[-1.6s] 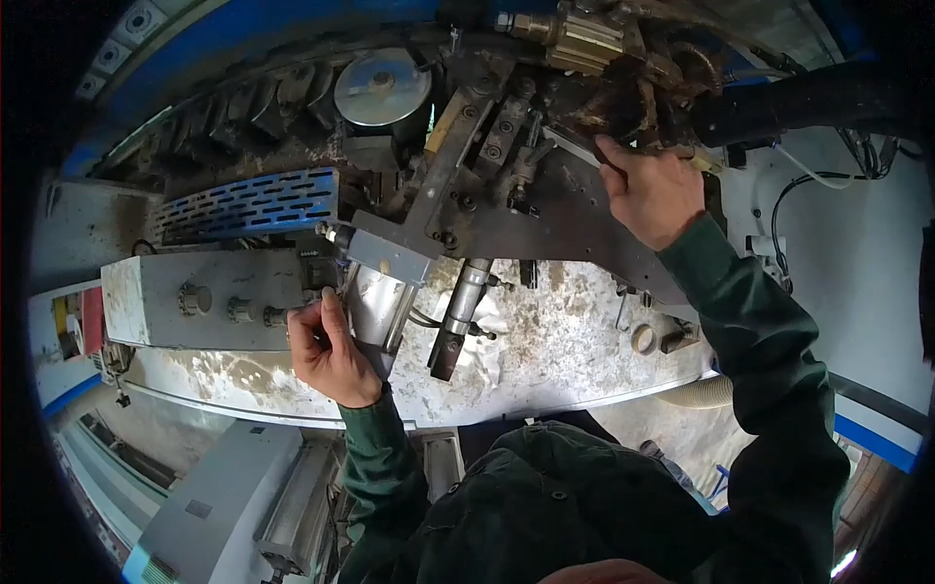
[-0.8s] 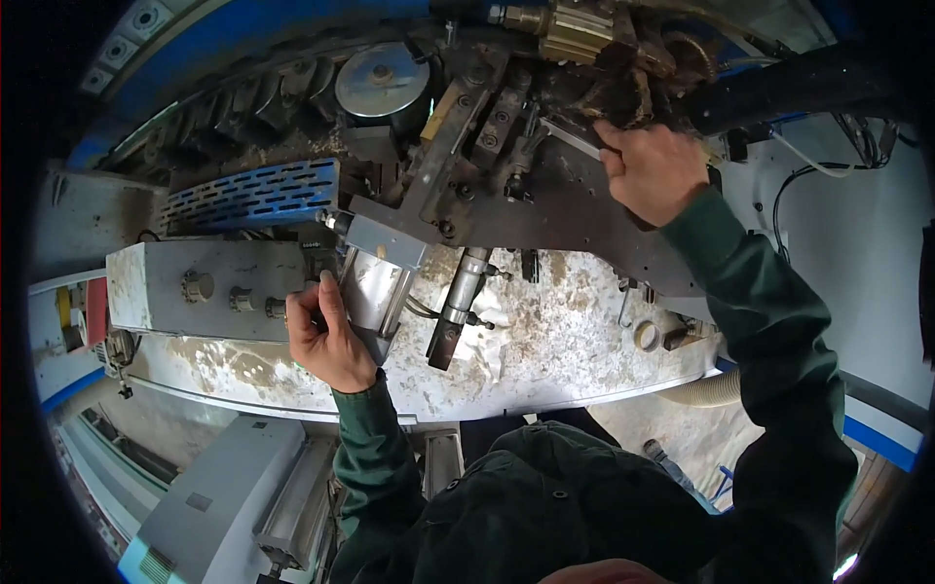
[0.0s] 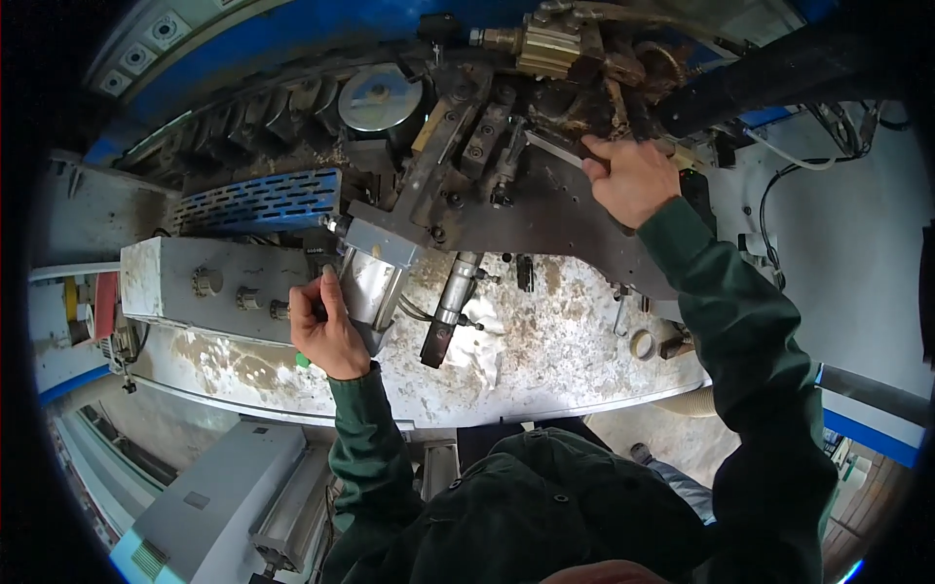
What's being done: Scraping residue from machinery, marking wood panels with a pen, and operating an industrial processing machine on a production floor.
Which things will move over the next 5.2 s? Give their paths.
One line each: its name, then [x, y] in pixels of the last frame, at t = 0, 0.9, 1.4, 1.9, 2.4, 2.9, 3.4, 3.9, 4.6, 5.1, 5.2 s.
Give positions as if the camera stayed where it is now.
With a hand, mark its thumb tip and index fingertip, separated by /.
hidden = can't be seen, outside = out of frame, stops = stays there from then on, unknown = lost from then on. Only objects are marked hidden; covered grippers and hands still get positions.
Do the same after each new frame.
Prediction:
wooden-handled metal scraper: [584, 142] [572, 126] [577, 129] [562, 119] [567, 124] [581, 134] [576, 128] [574, 129] [616, 152] [638, 282] [614, 318]
left hand: [325, 275]/[332, 288] [322, 271]/[331, 285] [324, 271]/[331, 285] [322, 273]/[328, 289] [322, 271]/[330, 287] [323, 273]/[330, 285] [322, 274]/[329, 286] [320, 265]/[328, 284] [315, 265]/[323, 279] [435, 360]/[422, 351] [472, 382]/[460, 372]
right hand: [596, 160]/[589, 138] [591, 149]/[584, 132] [591, 162]/[580, 137] [568, 135]/[569, 114] [585, 140]/[580, 121] [593, 151]/[590, 133] [588, 154]/[580, 133] [583, 172]/[578, 158] [636, 179]/[638, 154] [697, 305]/[658, 284] [678, 332]/[639, 316]

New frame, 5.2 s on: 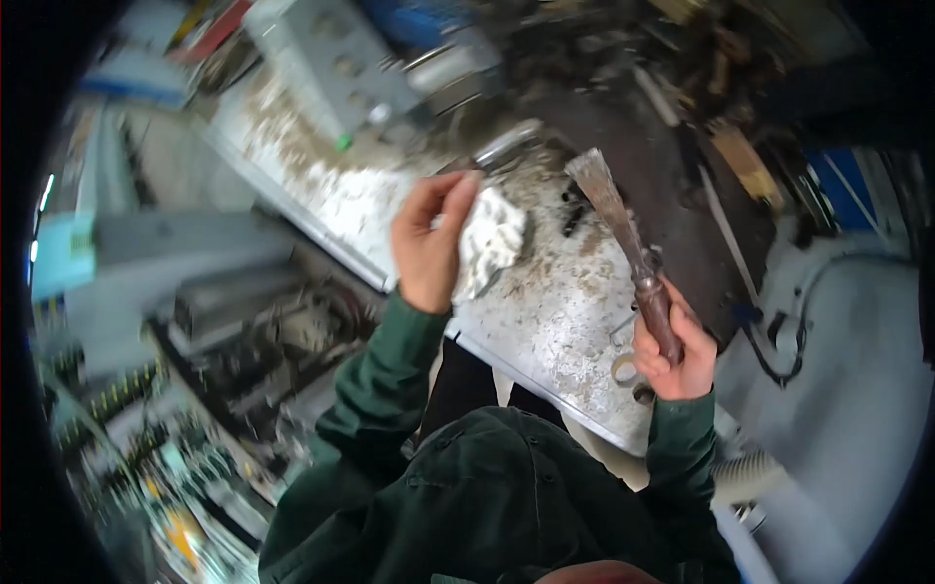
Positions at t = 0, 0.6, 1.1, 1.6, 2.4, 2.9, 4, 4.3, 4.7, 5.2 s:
wooden-handled metal scraper: [633, 251] [540, 339] [511, 384] [533, 405] [569, 407] [576, 400] [618, 394] [593, 398] [654, 357] [714, 100]
left hand: [471, 191]/[467, 182] [422, 337]/[403, 323] [415, 396]/[391, 384] [423, 411]/[405, 397] [488, 384]/[480, 389] [488, 344]/[480, 349] [573, 356]/[565, 357] [543, 348]/[533, 363] [461, 327]/[461, 352] [470, 278]/[466, 291]
right hand: [686, 307]/[656, 272] [589, 360]/[556, 359] [566, 400]/[527, 389] [588, 416]/[549, 410] [620, 430]/[581, 406] [622, 421]/[589, 403] [633, 432]/[652, 400] [606, 441]/[625, 407] [656, 413]/[664, 374] [730, 129]/[734, 110]

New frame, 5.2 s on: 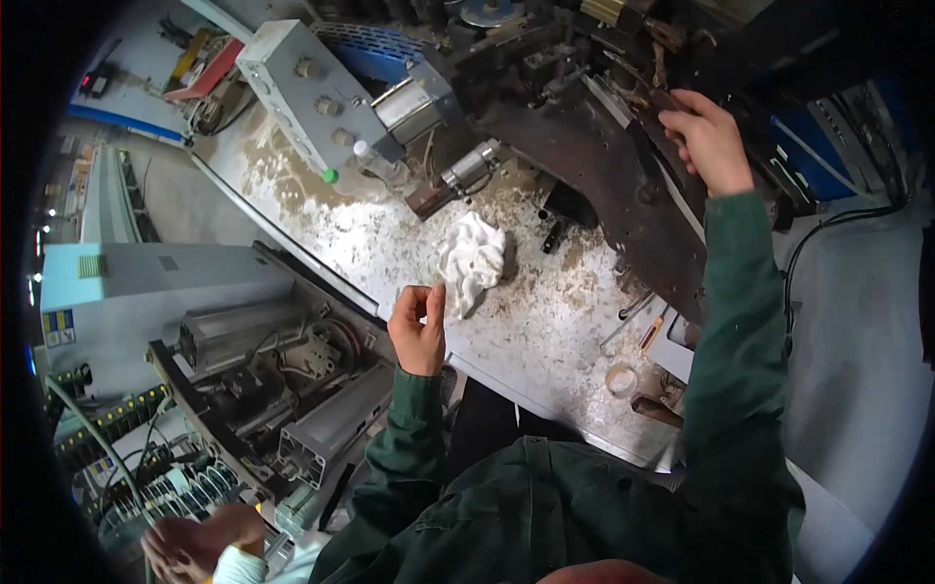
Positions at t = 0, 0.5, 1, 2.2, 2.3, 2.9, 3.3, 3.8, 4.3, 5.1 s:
wooden-handled metal scraper: [647, 88] [642, 93] [624, 75] [633, 86] [636, 94] [638, 101] [641, 196] [655, 243] [666, 140] [641, 115]
left hand: [437, 290]/[434, 303] [385, 108]/[373, 124] [402, 93]/[392, 109] [407, 104]/[397, 117] [406, 103]/[396, 117] [400, 103]/[393, 120] [405, 114]/[395, 128] [386, 196]/[380, 192] [386, 100]/[374, 97] [383, 105]/[374, 107]
right hand: [664, 112]/[672, 94] [651, 112]/[658, 86] [643, 90]/[637, 68] [654, 108]/[647, 96] [654, 117]/[648, 99] [652, 129]/[663, 106] [685, 239]/[662, 207] [669, 291]/[682, 252] [684, 191]/[699, 157] [651, 145]/[652, 119]

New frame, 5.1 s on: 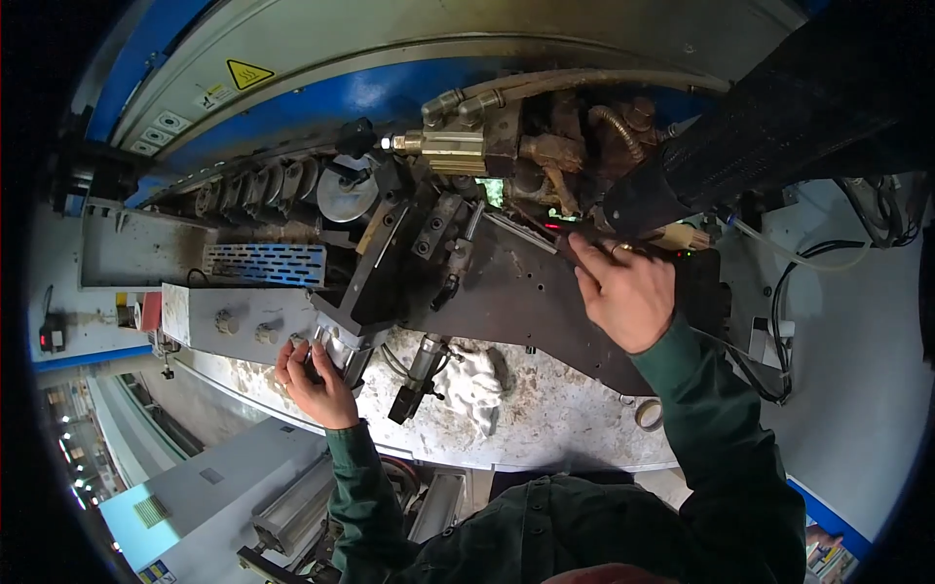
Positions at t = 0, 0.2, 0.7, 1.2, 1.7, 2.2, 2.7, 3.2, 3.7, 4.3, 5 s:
wooden-handled metal scraper: [564, 238] [558, 241] [535, 235] [525, 226] [515, 218] [616, 370] [592, 451] [589, 408] [587, 332] [589, 320] [575, 328]
left hand: [315, 347]/[308, 347] [314, 348]/[309, 346] [316, 347]/[311, 345] [317, 348]/[313, 346] [317, 344]/[313, 345] [320, 348]/[301, 346] [518, 422]/[491, 407] [497, 426]/[491, 422] [509, 423]/[504, 424] [524, 427]/[517, 438] [542, 322]/[519, 305]
right hand: [588, 270]/[578, 238] [584, 271]/[572, 242] [560, 273]/[540, 243] [547, 262]/[533, 239] [518, 251]/[522, 224] [660, 409]/[670, 371] [636, 471]/[635, 445] [617, 427]/[615, 409] [592, 362]/[584, 357] [590, 345]/[588, 338] [582, 347]/[586, 326]

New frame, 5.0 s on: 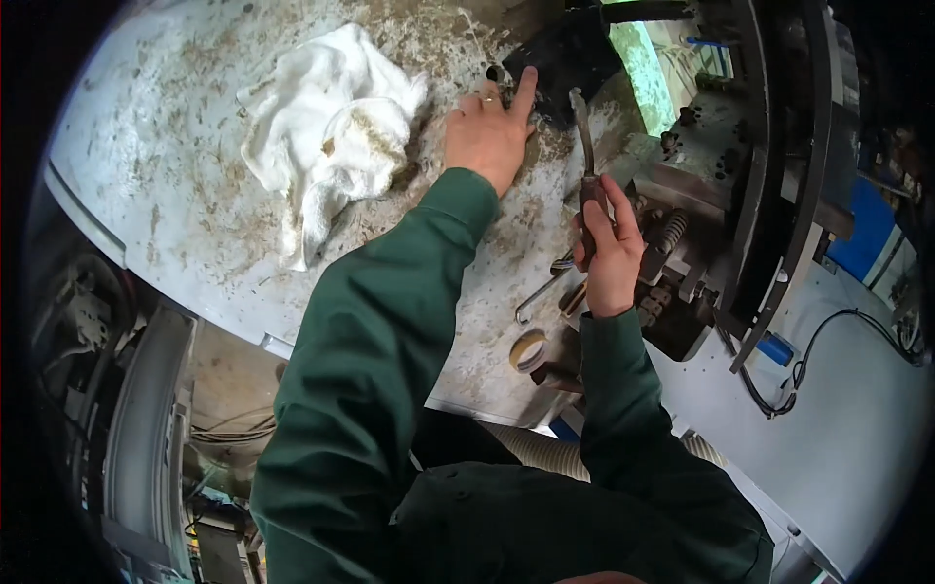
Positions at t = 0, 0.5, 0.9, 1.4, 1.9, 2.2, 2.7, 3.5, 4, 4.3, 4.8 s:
wooden-handled metal scraper: [589, 172] [577, 234] [624, 273] [659, 326] [661, 375] [647, 390] [600, 342] [628, 323] stops
left hand: [524, 125]/[529, 73] [510, 122]/[523, 71] [555, 135]/[532, 137] [616, 173]/[598, 171] [438, 100]/[437, 118] [477, 146]/[474, 182] [562, 92]/[548, 92] [512, 352]/[503, 350] [576, 466]/[554, 476] [472, 430]/[445, 474] [245, 451]/[252, 477]
right hand: [593, 206]/[600, 182] [568, 258]/[577, 230] [605, 325]/[623, 284] [618, 371]/[643, 328] [626, 404]/[644, 370] [611, 416]/[628, 386] [549, 356]/[568, 334] [519, 353]/[527, 319] [601, 472]/[595, 466] [576, 249]/[575, 229] [559, 53]/[565, 58]

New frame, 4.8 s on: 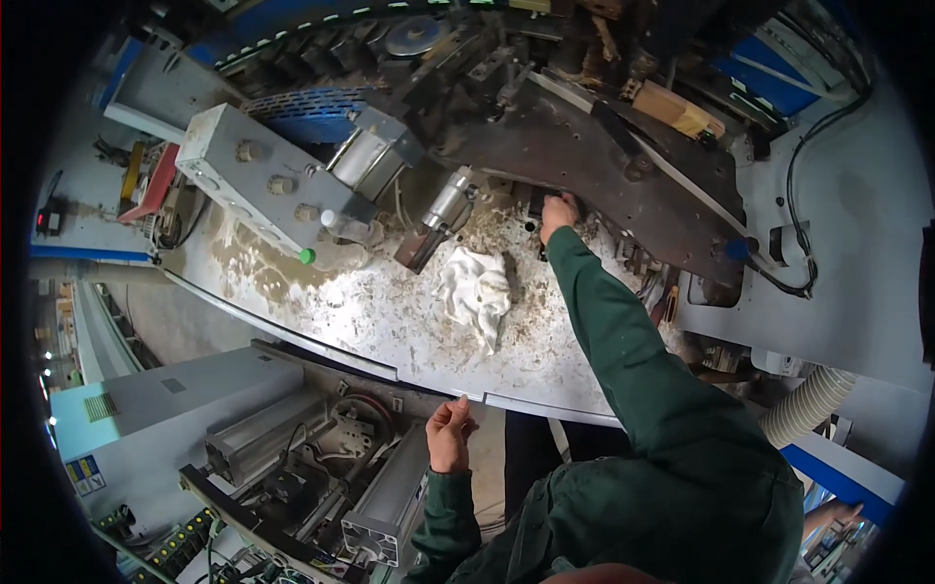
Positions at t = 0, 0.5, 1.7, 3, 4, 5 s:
left hand: [462, 401]/[464, 414] [486, 408]/[496, 411] [472, 549]/[489, 551] outside outside outside
right hand: [542, 198]/[550, 193] [506, 382]/[496, 379] [472, 538]/[474, 536] outside outside outside

